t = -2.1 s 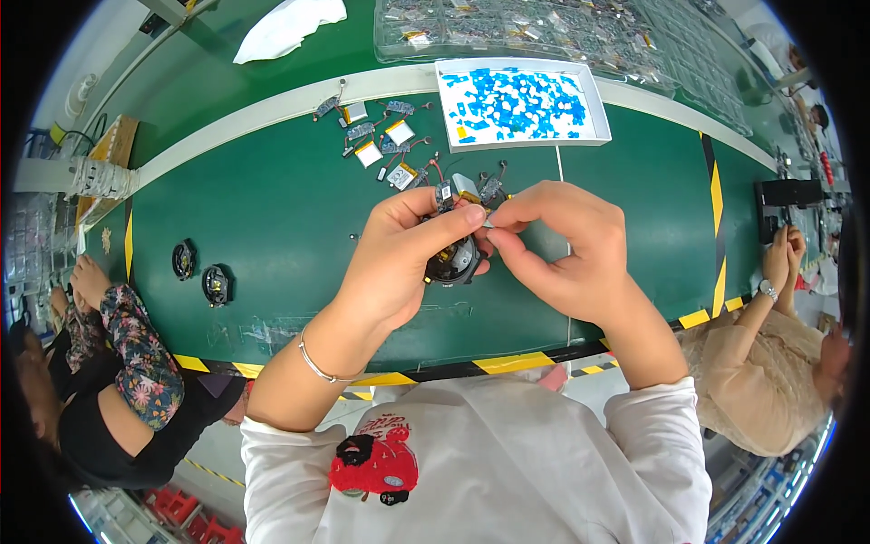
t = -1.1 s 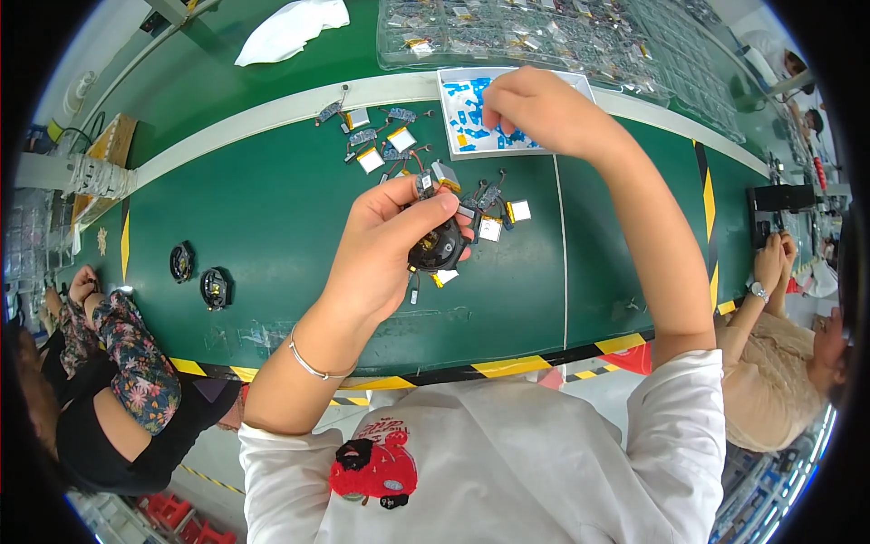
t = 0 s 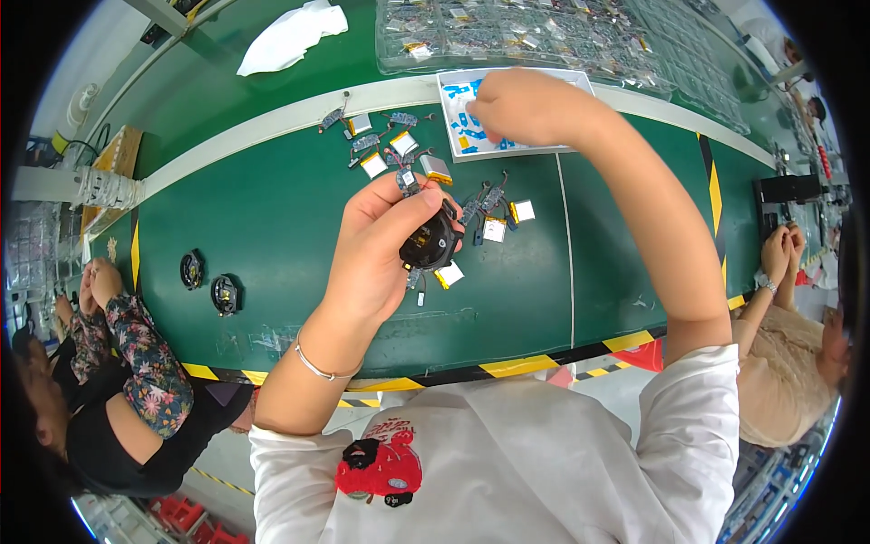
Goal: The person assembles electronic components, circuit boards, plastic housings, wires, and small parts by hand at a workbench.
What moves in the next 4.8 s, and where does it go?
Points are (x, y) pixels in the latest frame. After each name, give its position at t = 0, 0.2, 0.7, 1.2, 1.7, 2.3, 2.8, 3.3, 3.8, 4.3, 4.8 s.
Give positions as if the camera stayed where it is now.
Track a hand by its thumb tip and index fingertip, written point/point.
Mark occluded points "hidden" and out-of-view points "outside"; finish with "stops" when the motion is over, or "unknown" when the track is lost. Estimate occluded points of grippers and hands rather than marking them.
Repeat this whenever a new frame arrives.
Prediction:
black round watch housing: (428, 241) (427, 238) (436, 251) (480, 244) (484, 253) (464, 243) (478, 253) (607, 250) (672, 232) stops
black round watch housing: hidden hidden hidden hidden hidden (282, 191) (282, 191) (282, 191) (282, 191) (310, 233) (415, 157)
black round watch housing: (226, 294) (226, 294) (226, 294) (226, 294) (226, 294) (226, 294) (226, 294) (226, 294) (226, 294) (311, 277) (307, 271)
small circuit board with wired battery: (406, 181) (406, 178) (423, 191) (487, 200) (499, 186) (460, 193) (487, 205) (627, 231) (663, 224) (688, 218) (688, 218)
small circuit board with wired battery: hidden hidden hidden hidden hidden hidden hidden (411, 275) (411, 275) (422, 281) (452, 278)
left hand: (429, 188)/(441, 192) (431, 185)/(440, 188) (444, 200)/(455, 202) (470, 235)/(489, 196) (482, 252)/(501, 209) (470, 221)/(483, 212) (493, 231)/(503, 227) (405, 267)/(385, 199) (274, 202)/(259, 168) (298, 226)/(288, 226) (421, 151)/(425, 131)
right hand: (472, 106)/(504, 135) (473, 100)/(499, 123) (472, 231)/(475, 217) (532, 225)/(534, 211) (518, 238)/(515, 228) (528, 226)/(518, 214) (497, 193)/(482, 181) (644, 223)/(637, 224) (583, 194)/(580, 176) (438, 291)/(444, 273) (459, 295)/(469, 270)

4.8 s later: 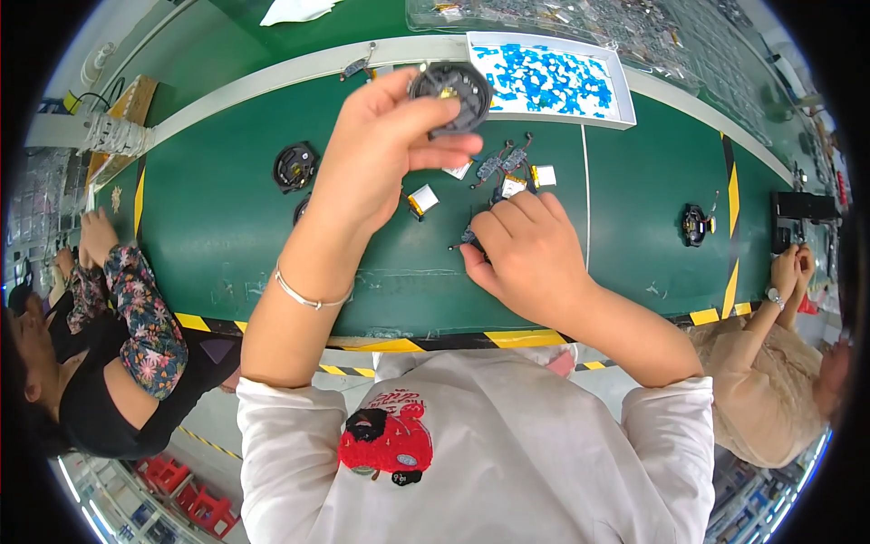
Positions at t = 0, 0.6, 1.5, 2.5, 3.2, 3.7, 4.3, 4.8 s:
black round watch housing: (450, 98) (457, 146) (497, 208) (519, 192) (525, 202) (510, 199) (521, 205) (516, 221)
small circuit board with wired battery: (470, 237) (495, 211) (556, 180) (577, 189) (569, 180) (553, 179) (563, 178) (542, 194)
left hand: (453, 98)/(457, 81) (458, 152)/(470, 131) (506, 232)/(497, 202) (519, 202)/(531, 165) (509, 189)/(531, 176) (503, 190)/(525, 183) (511, 200)/(531, 188) (518, 210)/(517, 201)
right hand: (473, 259)/(487, 232) (507, 224)/(499, 216) (558, 184)/(559, 173) (558, 212)/(586, 193) (557, 206)/(573, 175) (541, 208)/(553, 173) (556, 202)/(559, 176) (572, 198)/(577, 184)

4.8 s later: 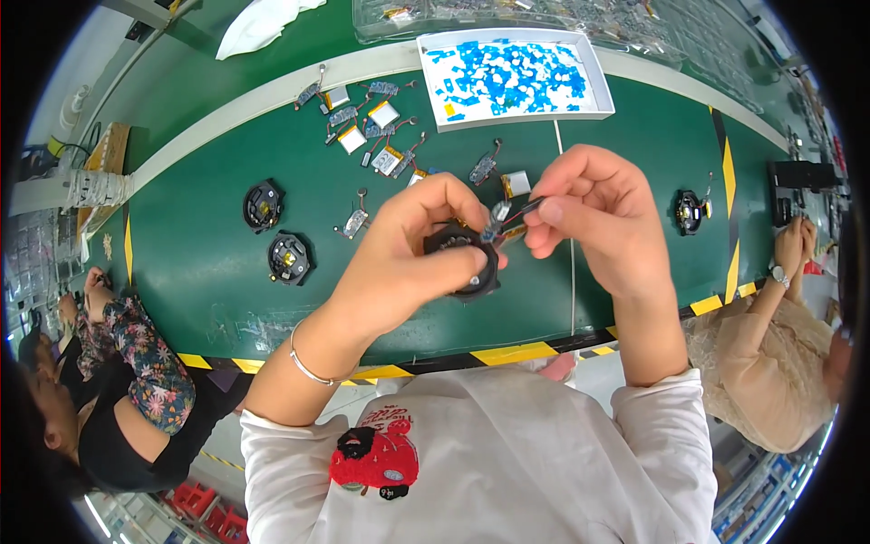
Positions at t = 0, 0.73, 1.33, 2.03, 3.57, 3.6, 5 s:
black round watch housing: (462, 261) (449, 257) (417, 233) (428, 229) (419, 246) (420, 250) (454, 234)
small circuit board with wired battery: (496, 220) (430, 189) (400, 167) (391, 164) (392, 179) (394, 182) (461, 174)
left hand: (481, 231)/(480, 221) (471, 210)/(481, 198) (452, 188)/(461, 191) (440, 186)/(448, 175) (441, 191)/(451, 192) (448, 197)/(458, 199) (471, 212)/(482, 198)
right hand: (541, 210)/(545, 193) (516, 219)/(507, 211) (503, 100)/(502, 96) (479, 202)/(479, 192) (484, 227)/(478, 206) (488, 230)/(482, 211) (532, 205)/(514, 189)

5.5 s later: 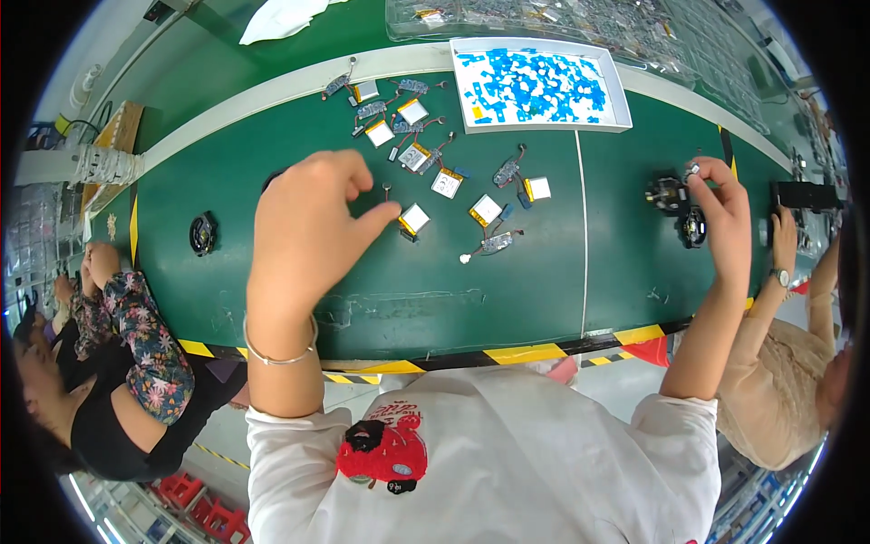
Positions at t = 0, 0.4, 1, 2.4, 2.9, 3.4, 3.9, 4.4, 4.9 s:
black round watch housing: (667, 193) (691, 189) hidden hidden hidden hidden hidden hidden hidden
black round watch housing: (269, 181) (269, 181) (279, 198) (485, 231) (481, 229) (479, 234) (477, 237) (479, 236) (462, 263)
small circuit board with wired battery: (392, 199) (406, 184) (557, 202) (546, 220) (534, 227) (537, 226) (530, 228) (521, 208) (498, 228)
left hand: (381, 210)/(363, 190) (414, 208)/(401, 210) (271, 188)/(236, 192) (498, 230)/(518, 204) (494, 219)/(515, 198) (486, 221)/(514, 215) (481, 224)/(511, 222) (471, 217)/(499, 210) (513, 266)/(484, 265)
right hand: (691, 178)/(693, 182) (587, 193)/(599, 160) (559, 210)/(550, 193) (528, 232)/(540, 217) (522, 229)/(542, 221) (520, 237)/(542, 227) (516, 247)/(533, 231) (554, 229)/(557, 206) (546, 253)/(544, 225)

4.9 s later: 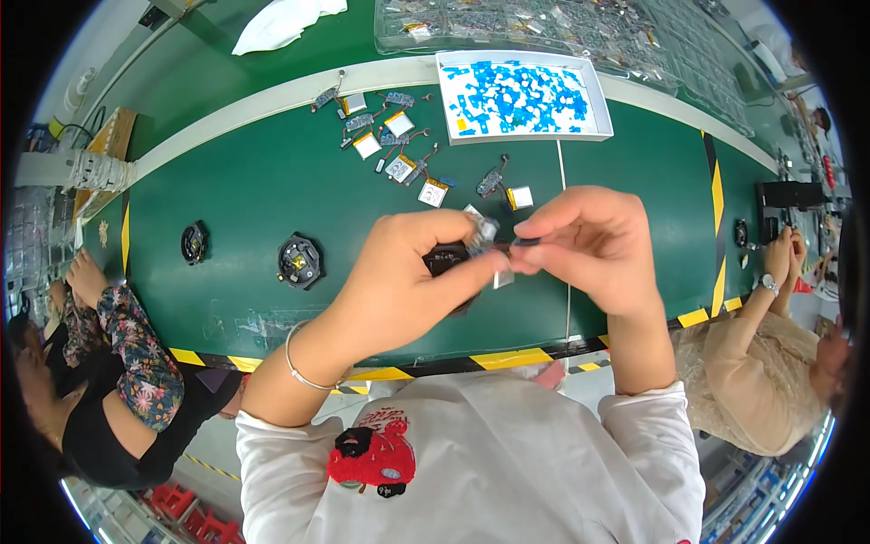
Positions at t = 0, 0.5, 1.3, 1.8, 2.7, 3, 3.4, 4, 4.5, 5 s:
black round watch housing: (449, 269) (444, 254) (418, 245) (483, 227) (481, 240) (471, 243) (452, 235) (631, 199) (690, 202) (690, 202)
black round watch housing: (300, 260) (300, 260) (300, 260) (300, 260) (300, 260) (300, 260) (300, 260) (300, 260) (300, 260) (363, 238)
small circuit board with wired battery: (483, 234) (436, 202) (398, 183) (498, 167) (517, 193) (494, 207) (435, 209) (643, 175) (698, 183) (698, 183)
small circuit board with wired battery: (475, 251) (475, 251) (475, 251) (475, 251) (475, 251) (475, 251) (475, 251) (475, 251) (475, 251) (515, 216)
left hand: (499, 273)/(470, 272) (470, 227)/(476, 211) (439, 193)/(448, 197) (463, 239)/(481, 177) (479, 274)/(490, 189) (467, 256)/(482, 187) (449, 211)/(458, 190) (426, 225)/(432, 192) (274, 259)/(257, 246) (346, 220)/(343, 190)
right hand: (530, 259)/(528, 232) (501, 241)/(498, 233) (492, 196)/(474, 174) (534, 216)/(537, 194) (516, 224)/(521, 212) (510, 239)/(504, 223) (528, 231)/(509, 222) (645, 183)/(644, 175) (531, 262)/(521, 236) (527, 221)/(511, 211)

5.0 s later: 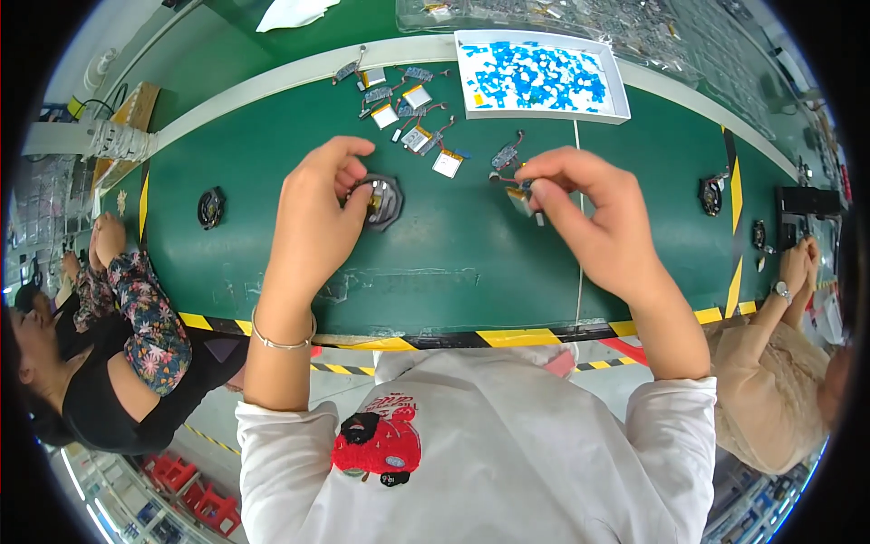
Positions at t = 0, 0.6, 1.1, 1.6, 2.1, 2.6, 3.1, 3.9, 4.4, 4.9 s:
black round watch housing: (378, 201) (447, 152) (485, 188) (481, 190) (489, 201) (482, 207) (477, 213) (432, 179) (455, 200) (480, 197)
small circuit board with wired battery: (530, 184) (563, 171) (549, 196) (537, 206) (539, 193) (516, 187) (468, 160) (424, 130) (446, 146) (509, 147)
left hand: (362, 184)/(361, 154) (447, 138)/(452, 124) (493, 193)/(507, 153) (495, 187)/(509, 172) (484, 198)/(506, 180) (509, 211)/(507, 206) (496, 190)/(503, 173) (457, 146)/(460, 148) (475, 170)/(485, 162) (494, 208)/(512, 159)
right hand: (542, 191)/(526, 179) (554, 192)/(549, 171) (536, 205)/(541, 188) (525, 214)/(530, 200) (529, 208)/(526, 191) (553, 187)/(542, 171) (526, 205)/(535, 196) (538, 76)/(529, 71) (520, 188)/(517, 170) (526, 194)/(528, 172)

